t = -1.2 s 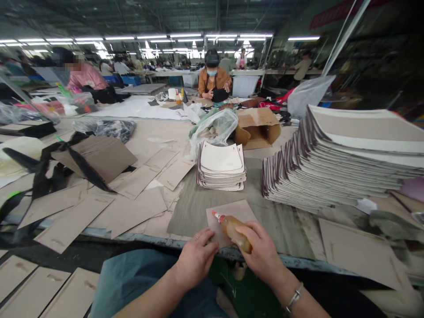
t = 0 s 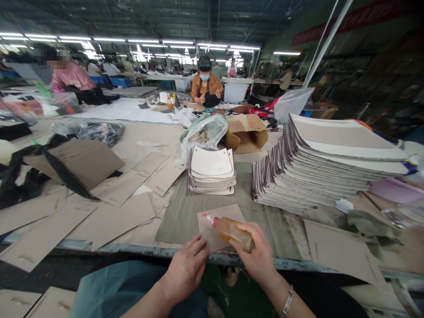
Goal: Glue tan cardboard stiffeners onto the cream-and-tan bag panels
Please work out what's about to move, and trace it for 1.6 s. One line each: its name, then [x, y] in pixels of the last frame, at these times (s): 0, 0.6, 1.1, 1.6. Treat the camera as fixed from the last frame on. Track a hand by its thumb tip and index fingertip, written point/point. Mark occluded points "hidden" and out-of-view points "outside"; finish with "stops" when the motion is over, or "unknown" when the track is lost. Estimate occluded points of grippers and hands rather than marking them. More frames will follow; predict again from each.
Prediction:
glue bottle with red nozzle: [231, 231] [234, 235] [239, 239] [265, 233]
left hand: [202, 257]/[211, 252] [201, 252]/[204, 254] stops
right hand: [236, 239]/[239, 229] [240, 245]/[239, 235] [243, 246]/[242, 235] [272, 241]/[274, 229]

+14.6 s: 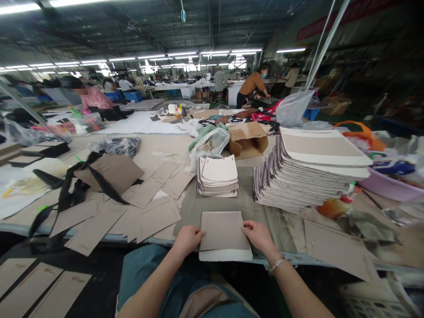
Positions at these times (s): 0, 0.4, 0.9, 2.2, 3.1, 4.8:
left hand: [203, 232]/[200, 241] [203, 231]/[202, 239] [204, 230]/[201, 237] [204, 231]/[201, 236] [203, 231]/[201, 237] [209, 243]/[210, 224]
right hand: [245, 229]/[241, 227] [244, 229]/[243, 226] [244, 229]/[243, 226] [246, 229]/[243, 228] [244, 229]/[244, 227] [214, 238]/[214, 219]

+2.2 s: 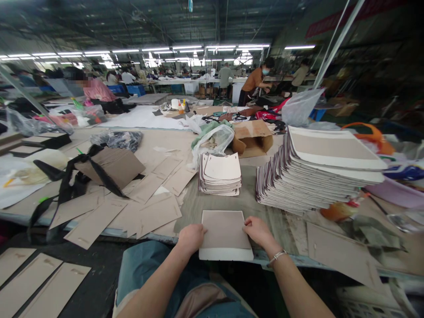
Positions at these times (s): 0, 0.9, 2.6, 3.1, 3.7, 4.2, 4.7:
left hand: [205, 230]/[202, 234] [204, 229]/[202, 235] [210, 241]/[211, 222] unknown
right hand: [247, 229]/[244, 227] [246, 229]/[245, 227] [214, 237]/[215, 218] unknown

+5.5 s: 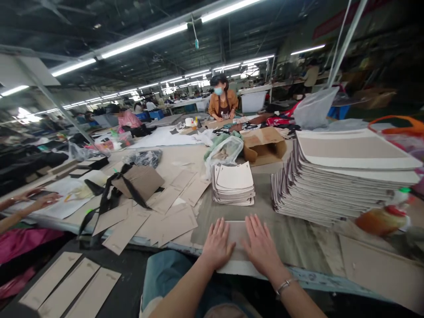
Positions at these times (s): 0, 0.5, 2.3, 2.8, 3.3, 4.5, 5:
glue bottle with red nozzle: [380, 220] hidden hidden hidden [321, 255] [239, 240] [241, 237]
left hand: [236, 244]/[229, 224] [236, 245]/[229, 224] [233, 242]/[230, 224] [233, 244]/[230, 224] [220, 246]/[225, 242] [220, 246]/[224, 247] [221, 246]/[224, 247]

